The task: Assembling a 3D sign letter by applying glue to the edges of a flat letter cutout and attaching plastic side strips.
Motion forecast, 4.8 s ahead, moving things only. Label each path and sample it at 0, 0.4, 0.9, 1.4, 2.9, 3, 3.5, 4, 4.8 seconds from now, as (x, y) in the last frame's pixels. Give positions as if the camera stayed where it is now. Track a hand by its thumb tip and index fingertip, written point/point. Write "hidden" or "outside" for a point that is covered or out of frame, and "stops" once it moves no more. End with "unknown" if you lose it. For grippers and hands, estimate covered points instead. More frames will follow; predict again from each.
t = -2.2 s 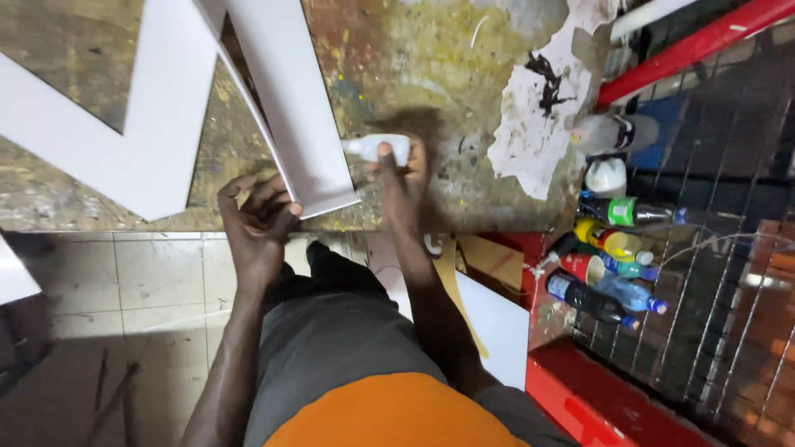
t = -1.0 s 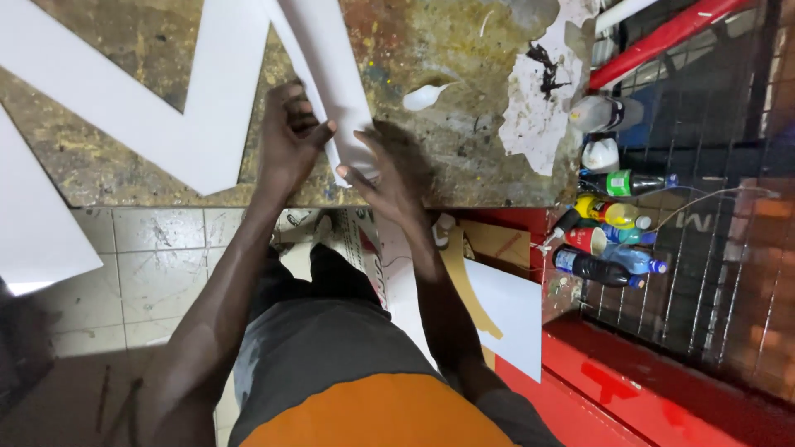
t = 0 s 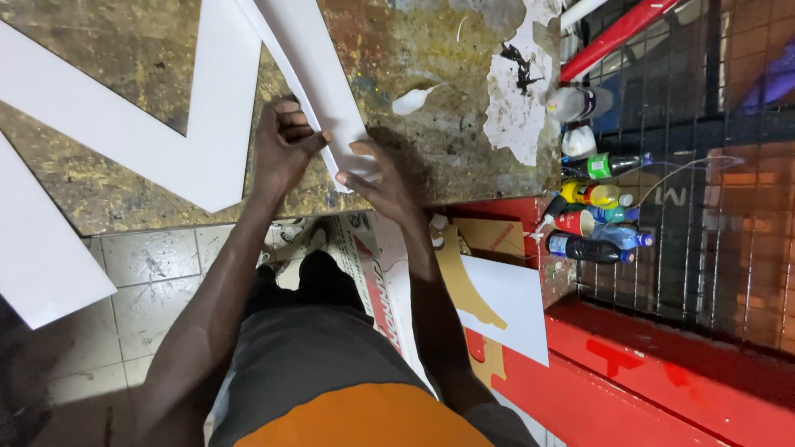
long white plastic side strip: (293, 82) (294, 74) (298, 73) (288, 69) (308, 95) (308, 98) (301, 89) (274, 67) (289, 93)
large white letter M cutout: (211, 170) (211, 170) (211, 170) (211, 170) (227, 190) (228, 190) (222, 195) (211, 207) (213, 210)
left hand: (329, 132)/(293, 106) (330, 136)/(299, 107) (330, 135)/(305, 106) (335, 131)/(306, 104) (346, 148)/(312, 116) (344, 147)/(300, 105) (323, 125)/(273, 87) (310, 111)/(260, 71) (318, 122)/(286, 95)
right hand: (339, 182)/(350, 153) (338, 180)/(349, 151) (340, 183)/(350, 150) (339, 181)/(348, 153) (343, 206)/(350, 148) (341, 186)/(355, 131) (335, 192)/(354, 123) (333, 204)/(333, 138) (334, 183)/(334, 172)

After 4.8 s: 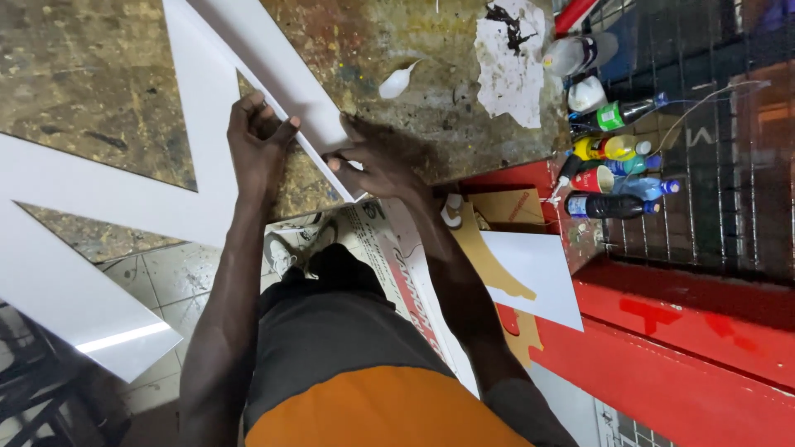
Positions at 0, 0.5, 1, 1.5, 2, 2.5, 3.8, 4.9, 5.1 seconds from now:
small white glue bottle: (396, 83) (396, 83) (396, 83) (396, 83) (396, 83) (376, 87) (352, 142) (389, 136) (392, 102)
long white plastic side strip: (267, 92) (263, 92) (267, 94) (268, 93) (272, 97) (285, 116) (285, 110) (274, 100) (274, 95)
large white letter M cutout: (215, 216) (213, 211) (213, 211) (213, 211) (213, 211) (224, 212) (230, 202) stops
left hand: (299, 116)/(264, 95) (310, 128)/(260, 93) (306, 130)/(262, 94) (303, 129)/(263, 93) (302, 131)/(268, 93) (304, 138)/(276, 99) (305, 133)/(270, 99) (308, 130)/(262, 97) (312, 127)/(266, 92)
right hand: (327, 174)/(326, 162) (328, 169)/(324, 163) (329, 168)/(321, 167) (329, 168)/(322, 162) (388, 111)/(400, 102) (373, 98)/(374, 74) (345, 153)/(345, 137) (381, 149)/(378, 132) (384, 115)/(389, 92)

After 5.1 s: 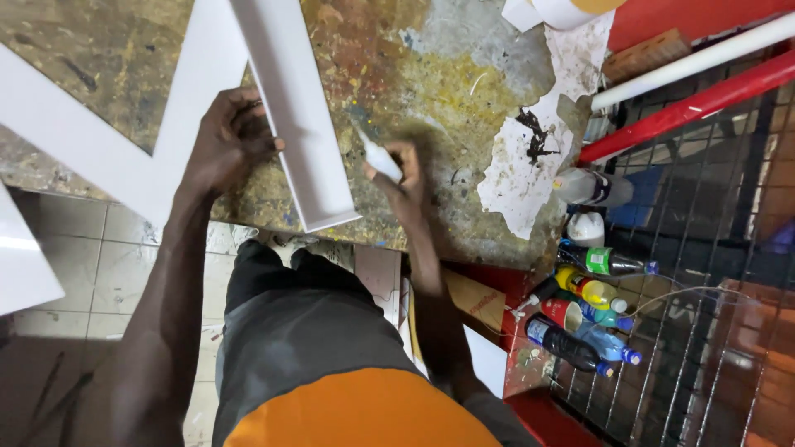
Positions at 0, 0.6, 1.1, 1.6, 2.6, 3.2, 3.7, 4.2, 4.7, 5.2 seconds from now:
small white glue bottle: (381, 160) (397, 119) stops
long white plastic side strip: (266, 104) (270, 88) (267, 85) (271, 87) (265, 79) (251, 53) (248, 40) (236, 15) (243, 28) (243, 32)
left hand: (289, 150)/(260, 98) (291, 132)/(260, 89) (296, 131)/(268, 90) (275, 76)/(246, 36) (268, 76)/(248, 51) (284, 116)/(245, 86) (284, 117)/(245, 81) (283, 120)/(239, 81) (286, 121)/(238, 76) (255, 77)/(210, 20)
right hand: (368, 170)/(385, 150) (400, 147)/(434, 131) (286, 144)/(284, 147) (289, 146)/(294, 138) (287, 144)/(293, 136) (287, 143)/(284, 125) (281, 94)/(278, 90) (241, 46)/(253, 19) (244, 35)/(250, 17) (236, 36)/(243, 23)

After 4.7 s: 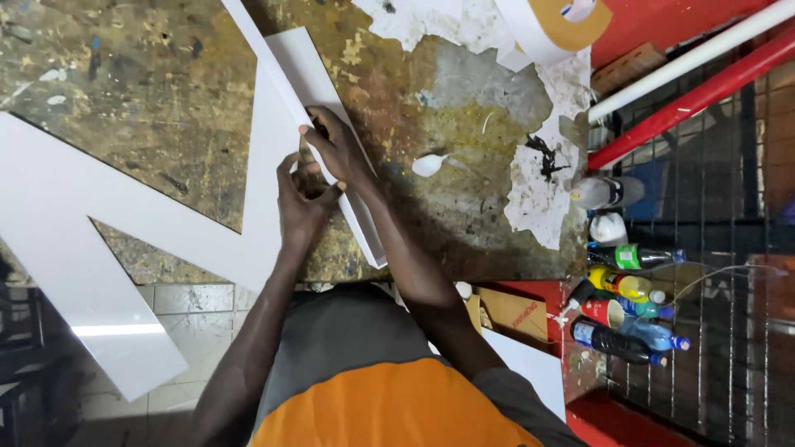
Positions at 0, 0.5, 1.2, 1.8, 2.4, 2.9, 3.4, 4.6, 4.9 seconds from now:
long white plastic side strip: (298, 114) (298, 118) (312, 132) (308, 124) (306, 122) (307, 126) (307, 126) (311, 133) (312, 139)
left hand: (342, 183)/(297, 153) (313, 152)/(271, 113) (311, 112)/(289, 90) (303, 109)/(290, 98) (303, 97)/(271, 73) (308, 99)/(276, 77) (306, 102)/(277, 80) (325, 138)/(298, 120) (324, 138)/(299, 121)
right hand: (300, 120)/(300, 103) (295, 123)/(295, 110) (322, 158)/(323, 138) (324, 158)/(317, 134) (326, 155)/(316, 128) (326, 159)/(317, 130) (327, 157)/(317, 129) (319, 159)/(315, 133) (319, 159)/(313, 133)

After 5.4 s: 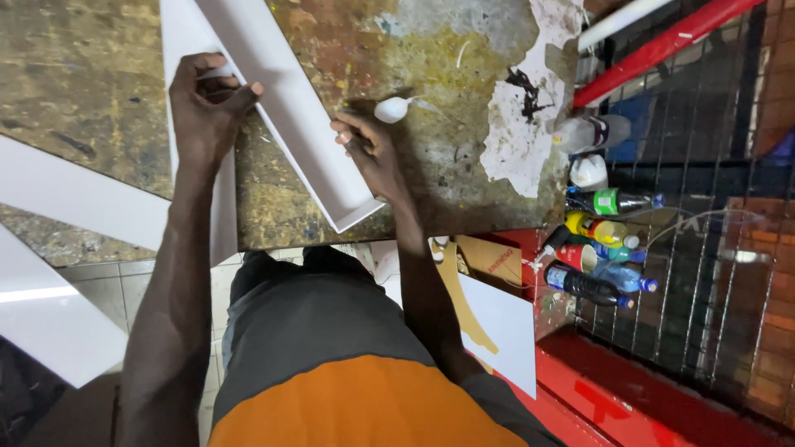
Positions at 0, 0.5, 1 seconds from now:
long white plastic side strip: (258, 107) (244, 87) (244, 87)
right hand: (343, 135)/(335, 115) (376, 140)/(386, 135) (384, 122)/(432, 92)

